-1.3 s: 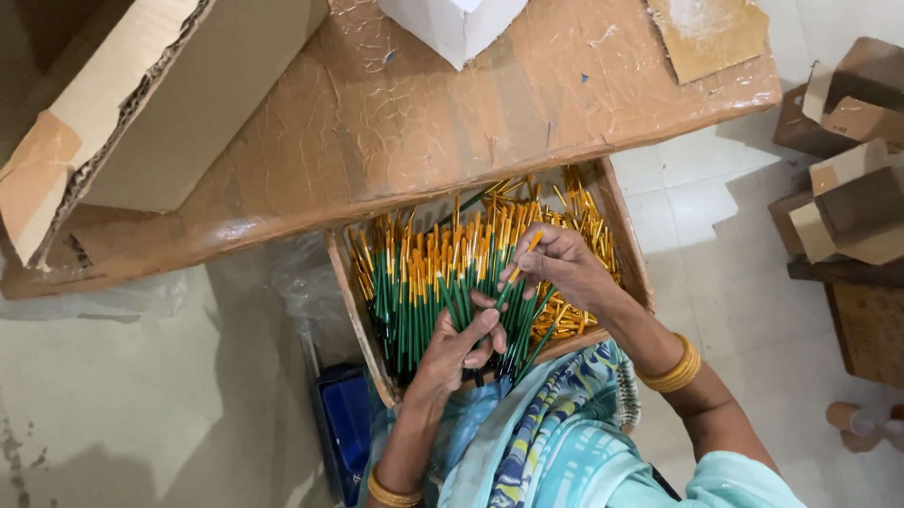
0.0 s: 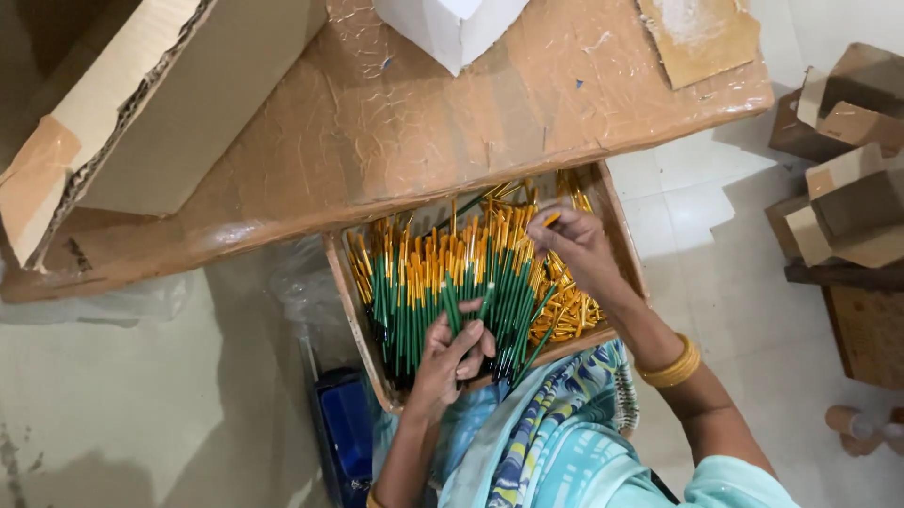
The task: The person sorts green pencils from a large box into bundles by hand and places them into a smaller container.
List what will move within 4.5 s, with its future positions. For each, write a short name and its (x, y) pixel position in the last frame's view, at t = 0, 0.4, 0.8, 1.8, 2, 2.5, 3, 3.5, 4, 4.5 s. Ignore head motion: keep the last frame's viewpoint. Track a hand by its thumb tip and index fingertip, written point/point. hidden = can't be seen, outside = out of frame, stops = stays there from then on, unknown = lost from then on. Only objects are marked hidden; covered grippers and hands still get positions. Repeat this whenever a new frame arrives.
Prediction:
small bunch of green brush handles: (465, 317) (476, 318) (480, 321) (469, 317) (471, 307) (480, 303) (481, 304) (443, 320) (482, 326) (481, 312)
gold brush tip: (545, 224) (532, 258) (520, 262) hidden hidden hidden hidden hidden hidden hidden
gold brush tip: hidden hidden hidden hidden (549, 200) (546, 222) (538, 245) hidden hidden hidden
left hand: (474, 325)/(477, 301) (489, 320)/(499, 306) (494, 317)/(493, 292) (482, 313)/(490, 292) (485, 303)/(494, 282) (492, 297)/(505, 277) (495, 297)/(505, 282) (453, 308)/(456, 299) (485, 305)/(508, 297) (486, 307)/(492, 284)
right hand: (535, 231)/(533, 227) (533, 247)/(531, 255) (518, 259)/(519, 266) (556, 191)/(561, 189) (549, 205)/(546, 194) (552, 212)/(551, 223) (548, 229)/(546, 235) (561, 210)/(557, 210) (566, 197)/(555, 174) (560, 190)/(564, 190)

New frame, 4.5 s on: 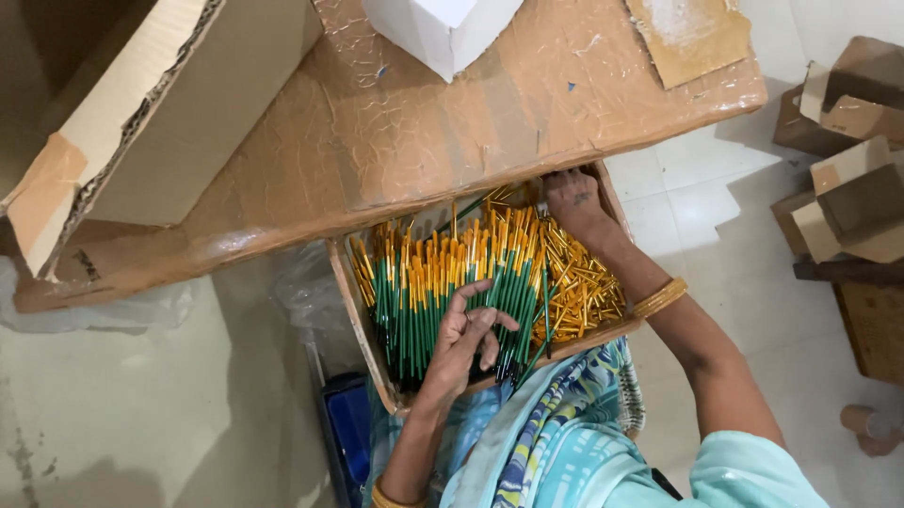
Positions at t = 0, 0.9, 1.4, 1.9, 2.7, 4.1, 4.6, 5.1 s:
large open cardboard box: (144, 102) (144, 102) (144, 102) (96, 64) (224, 89) (231, 113) (218, 144) (218, 144)
left hand: (486, 309)/(492, 285) (495, 307)/(506, 296) (365, 260)/(350, 236) (183, 154)/(123, 78) (78, 164)/(19, 147) (321, 262)/(292, 247) (325, 272)/(248, 252) (447, 325)/(381, 298)
right hand: (559, 191)/(564, 191) (540, 235)/(539, 244) (610, 341)/(618, 272) (753, 335)/(771, 271) (611, 369)/(596, 337) unknown

